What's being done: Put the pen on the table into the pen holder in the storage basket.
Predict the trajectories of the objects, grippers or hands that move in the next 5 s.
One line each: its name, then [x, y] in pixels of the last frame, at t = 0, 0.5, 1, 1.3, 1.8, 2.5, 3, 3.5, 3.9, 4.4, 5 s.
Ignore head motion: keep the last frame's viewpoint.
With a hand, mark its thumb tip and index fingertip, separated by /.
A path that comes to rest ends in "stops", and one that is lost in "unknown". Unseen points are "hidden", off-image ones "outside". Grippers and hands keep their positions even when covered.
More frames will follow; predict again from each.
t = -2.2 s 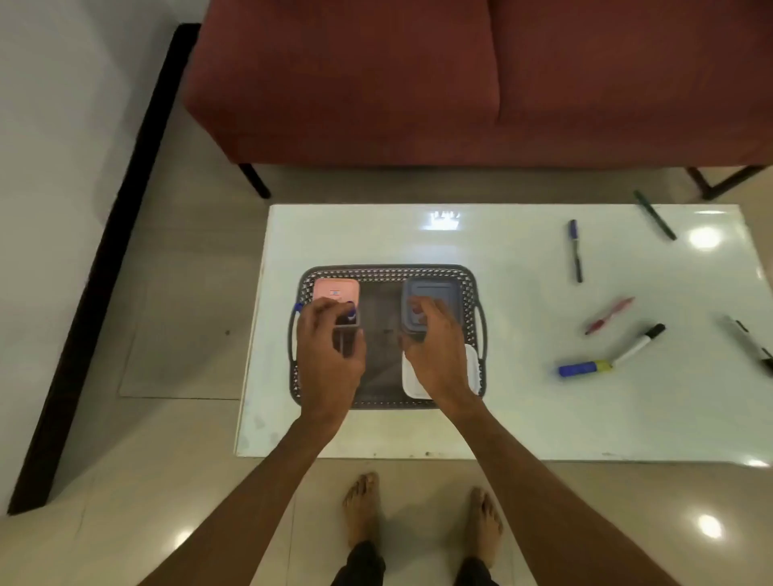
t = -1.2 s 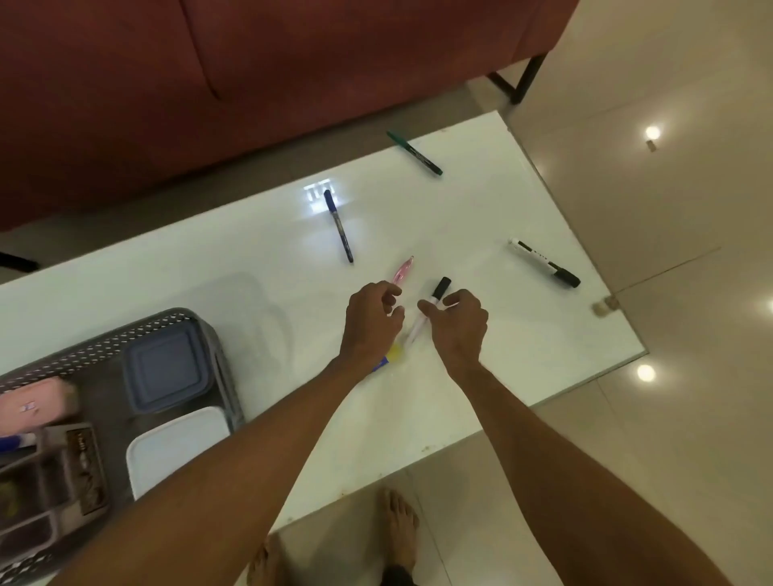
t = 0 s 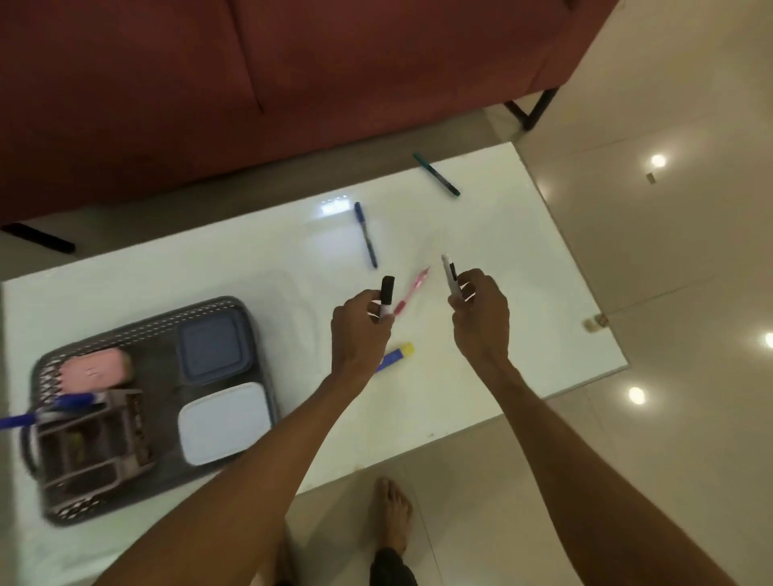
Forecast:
white marker with black cap: [385, 308] [80, 470] outside outside [5, 494] [36, 513] [50, 502] stops
white marker with black cap and label: [454, 284] [152, 411] [71, 486] [99, 477] [95, 473] [95, 484] [89, 491] stops
left hand: [388, 312]/[386, 300] [88, 468]/[68, 453] outside outside [11, 504]/outside [41, 514]/[23, 499] [38, 513]/outside [195, 429]/[186, 410] [320, 384]/[313, 364] [367, 314]/[364, 302] [379, 224]/[362, 226]
right hand: [461, 304]/[456, 289] [142, 426]/[139, 409] [62, 503]/[67, 491] [85, 484]/[93, 475] [89, 492]/[84, 470] [91, 502]/[96, 479] [46, 535]/[95, 464] [222, 420]/[231, 404] [350, 378]/[352, 366] [429, 296]/[429, 290] [447, 185]/[449, 174]

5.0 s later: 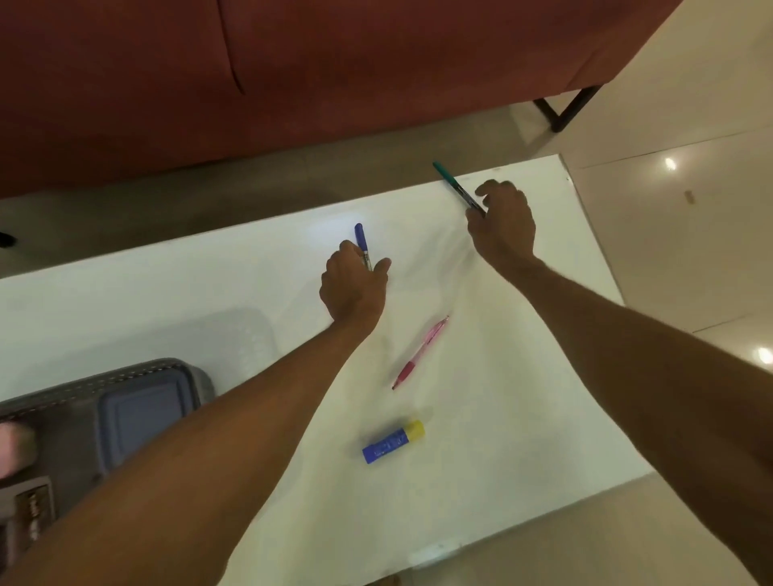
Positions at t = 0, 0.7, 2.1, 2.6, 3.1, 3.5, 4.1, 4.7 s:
blue pen: [365, 254] [362, 245] outside outside outside outside stops
green pen: [461, 191] [449, 213] outside outside outside outside stops
pink pen: [420, 352] [420, 352] [420, 352] [420, 352] [420, 352] [420, 352] [420, 352] [414, 372]
blue glue stick with yellow end: [394, 442] [394, 442] [394, 442] [394, 442] [394, 442] [394, 442] [394, 442] [364, 444]
left hand: [384, 257]/[361, 258] [361, 260]/[355, 258] outside outside outside [182, 567]/[162, 537] [381, 458]/[376, 431] [365, 458]/[366, 443]
right hand: [478, 210]/[481, 195] [458, 235]/[460, 229] outside outside outside [253, 522]/[237, 510] [452, 390]/[442, 367] [442, 379]/[430, 376]

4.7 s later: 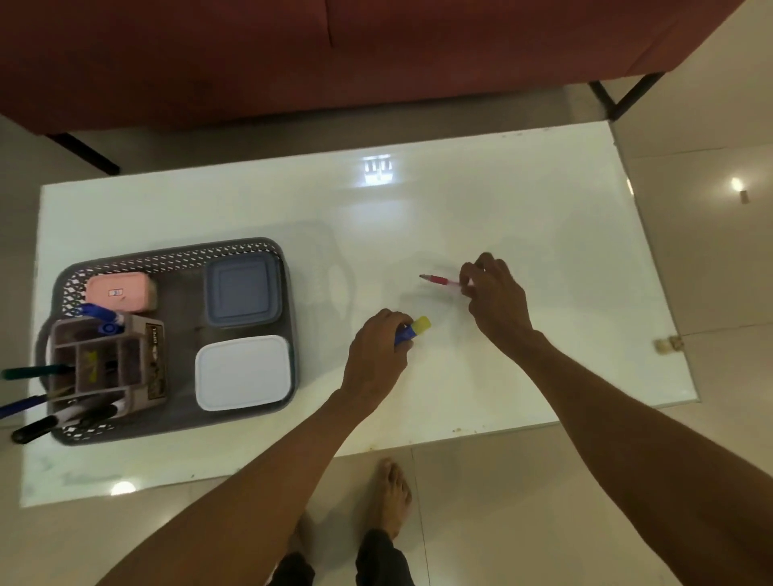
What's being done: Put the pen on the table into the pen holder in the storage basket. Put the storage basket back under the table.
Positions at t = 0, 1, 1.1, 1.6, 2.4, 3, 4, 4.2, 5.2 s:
white marker with black cap: [57, 419] [57, 419] [57, 419] [57, 419] [57, 419] [57, 419] [57, 419] [71, 425] outside
white marker with black cap and label: [94, 416] [94, 416] [94, 416] [94, 416] [94, 416] [94, 416] [94, 416] [91, 417] outside
blue pen: [36, 400] [36, 400] [36, 400] [36, 400] [36, 400] [36, 400] [36, 400] [39, 408] outside
green pen: [39, 371] [39, 371] [39, 371] [39, 371] [39, 371] [39, 371] [39, 371] [34, 363] outside
pink pen: [455, 284] [131, 336] [132, 341] [69, 340] [49, 379] [14, 411] [14, 411] [9, 421] outside
blue glue stick with yellow end: [408, 331] [70, 360] [79, 367] [99, 376] [99, 376] [99, 376] [99, 376] [95, 383] outside
gray storage basket: [173, 340] [173, 340] [173, 340] [173, 340] [173, 340] [173, 340] [172, 340] [164, 348] outside
left hand: [408, 342]/[410, 330] [84, 368]/[61, 351] [92, 372]/[69, 361] [35, 372]/[13, 346] outside outside [13, 364]/[69, 354] [8, 374]/[63, 369] outside
right hand: [478, 292]/[469, 287] [152, 349]/[146, 346] [152, 352]/[147, 347] [83, 359]/[84, 351] [88, 376]/[74, 361] [115, 381]/[112, 373] [287, 340]/[288, 319] [289, 348]/[282, 324] outside

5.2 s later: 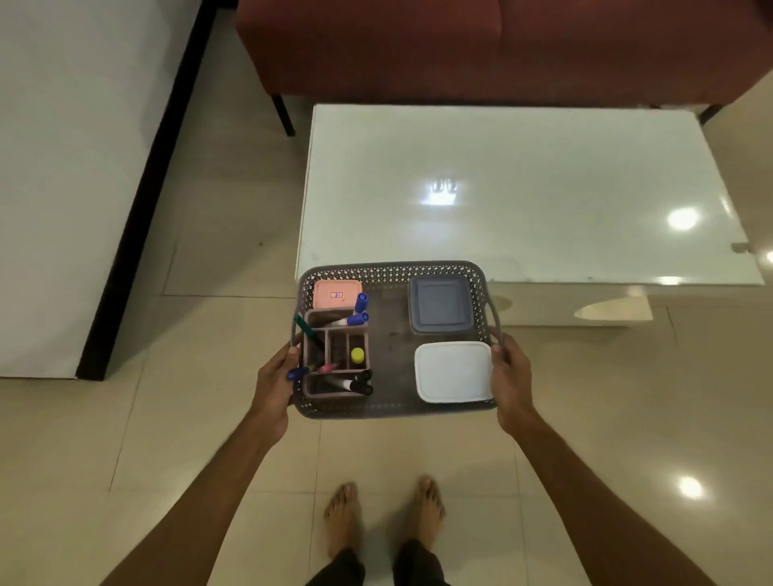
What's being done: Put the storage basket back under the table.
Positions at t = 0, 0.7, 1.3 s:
white marker with black cap: [349, 385] [367, 377] [372, 312]
white marker with black cap and label: [361, 378] [376, 372] [380, 306]
blue pen: [303, 372] [339, 368] [347, 303]
green pen: [310, 332] [345, 346] [353, 287]
pink pen: [325, 369] [355, 369] [362, 305]
blue glue stick with yellow end: [358, 355] [373, 359] [376, 299]
gray storage basket: [395, 340] [397, 349] [396, 295]
left hand: [297, 350]/[307, 336] [335, 355]/[345, 349] [342, 296]/[352, 294]
right hand: [496, 351]/[486, 330] [463, 357]/[457, 345] [452, 292]/[448, 287]

